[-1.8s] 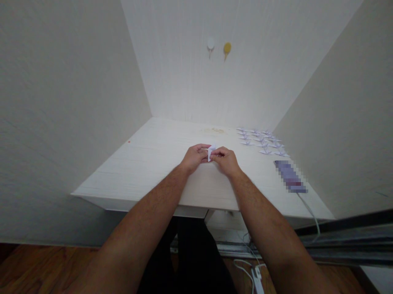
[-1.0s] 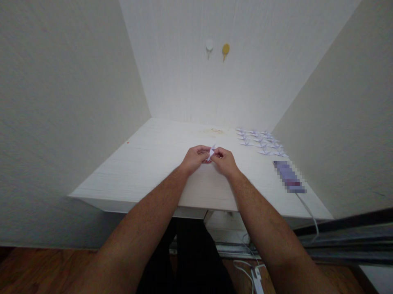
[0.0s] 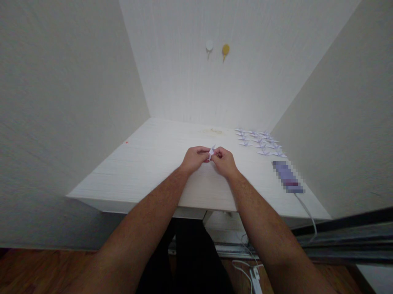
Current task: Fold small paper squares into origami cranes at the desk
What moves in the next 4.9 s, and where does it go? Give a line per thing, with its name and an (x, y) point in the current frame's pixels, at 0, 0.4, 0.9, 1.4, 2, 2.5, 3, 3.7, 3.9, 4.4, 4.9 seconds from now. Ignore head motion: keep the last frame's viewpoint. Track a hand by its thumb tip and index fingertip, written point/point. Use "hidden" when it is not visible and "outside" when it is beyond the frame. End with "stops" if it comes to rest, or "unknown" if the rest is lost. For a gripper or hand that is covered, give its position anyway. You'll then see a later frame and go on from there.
left hand: (212, 155)/(212, 151) (210, 154)/(210, 152) (211, 155)/(208, 154) (208, 155)/(206, 154) (206, 154)/(204, 155) (211, 152)/(211, 150) (207, 151)/(209, 147) (212, 160)/(210, 147) (211, 158)/(209, 147) (208, 157)/(207, 154) (210, 160)/(209, 159)

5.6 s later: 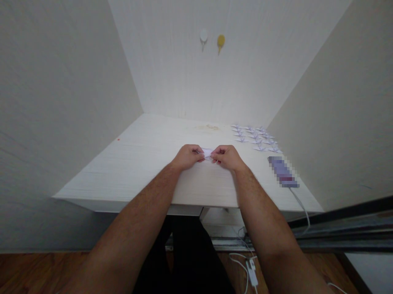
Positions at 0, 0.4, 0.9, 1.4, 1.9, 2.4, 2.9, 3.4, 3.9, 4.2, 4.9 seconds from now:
left hand: (204, 156)/(203, 157) (205, 155)/(203, 155) (204, 156)/(203, 156) (204, 154)/(202, 154) (206, 153)/(205, 147) (207, 150)/(206, 146) (209, 153)/(207, 146) (209, 153)/(207, 146) (210, 154)/(209, 146) (209, 154)/(208, 145) (208, 151)/(205, 144)
right hand: (211, 156)/(213, 157) (212, 154)/(213, 153) (210, 156)/(214, 156) (211, 153)/(214, 154) (210, 150)/(212, 149) (211, 149)/(212, 149) (210, 149)/(209, 148) (210, 148)/(209, 145) (214, 148)/(211, 145) (213, 148)/(211, 146) (210, 149)/(213, 146)

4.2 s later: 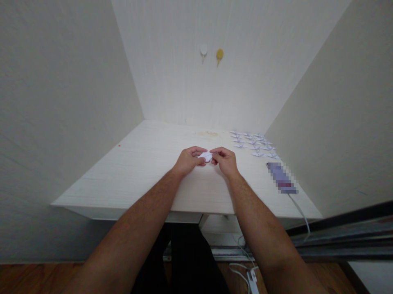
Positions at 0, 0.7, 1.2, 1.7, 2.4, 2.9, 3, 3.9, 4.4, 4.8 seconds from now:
left hand: (209, 160)/(207, 152) (208, 157)/(205, 150) (209, 157)/(206, 153) (208, 156)/(205, 153) (209, 156)/(206, 152) (209, 155)/(205, 153) (209, 156)/(206, 153) (207, 158)/(205, 160) (207, 159)/(206, 161) (207, 155)/(204, 156)

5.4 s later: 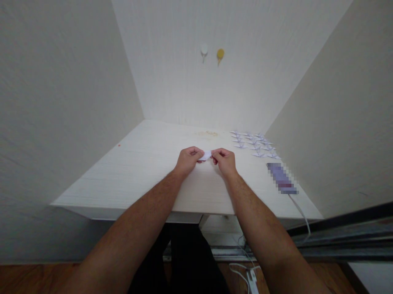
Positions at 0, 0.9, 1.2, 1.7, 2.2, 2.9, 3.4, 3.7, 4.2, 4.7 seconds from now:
left hand: (206, 152)/(203, 155) (208, 159)/(207, 162) (207, 158)/(206, 161) (208, 160)/(207, 163) (209, 161)/(207, 163) (206, 156)/(204, 157) (209, 159)/(206, 159) stops

